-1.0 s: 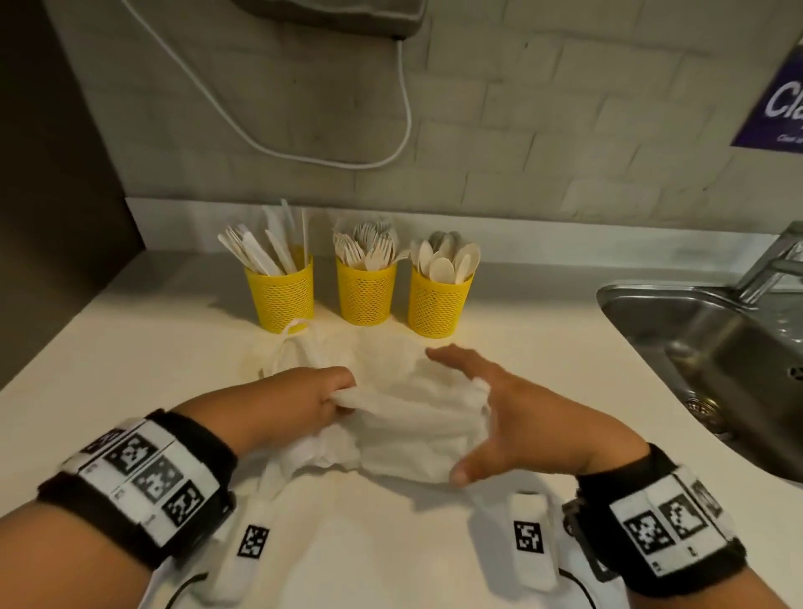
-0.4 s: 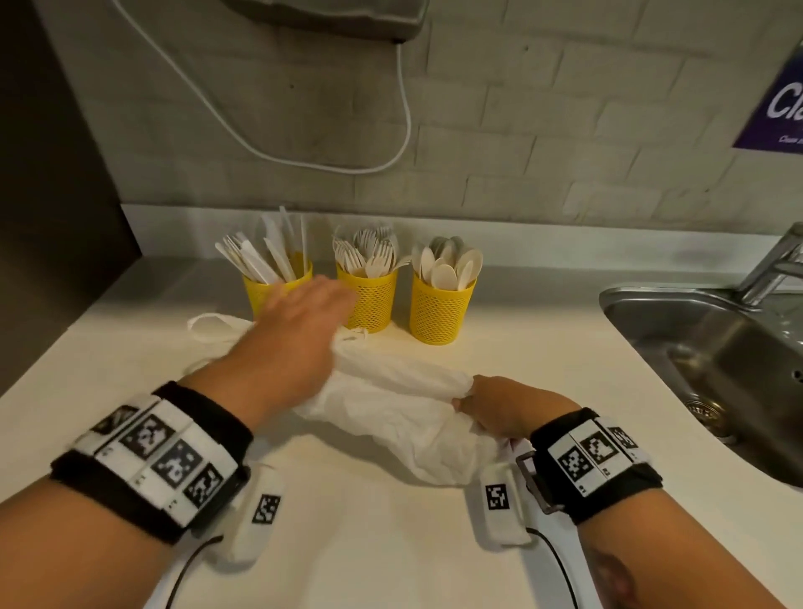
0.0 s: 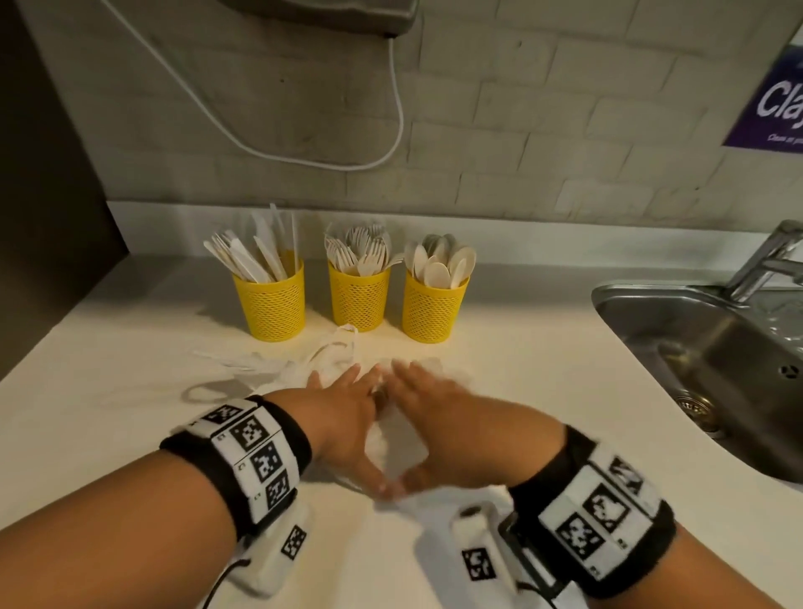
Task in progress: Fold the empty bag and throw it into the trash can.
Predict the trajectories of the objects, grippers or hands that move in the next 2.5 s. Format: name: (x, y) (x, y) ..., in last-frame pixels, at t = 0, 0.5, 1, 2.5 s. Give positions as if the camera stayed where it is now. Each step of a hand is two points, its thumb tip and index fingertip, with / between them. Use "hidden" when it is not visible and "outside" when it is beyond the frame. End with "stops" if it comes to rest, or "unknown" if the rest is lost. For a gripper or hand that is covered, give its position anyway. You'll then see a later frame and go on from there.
white plastic bag: (380, 421) (384, 363) (445, 269) (402, 326)
left hand: (387, 493)/(395, 384) (381, 322)/(370, 290) (404, 319)/(400, 306) (417, 313)/(385, 293)
right hand: (396, 478)/(388, 359) (382, 350)/(392, 340) (453, 296)/(436, 281) (396, 349)/(389, 290)

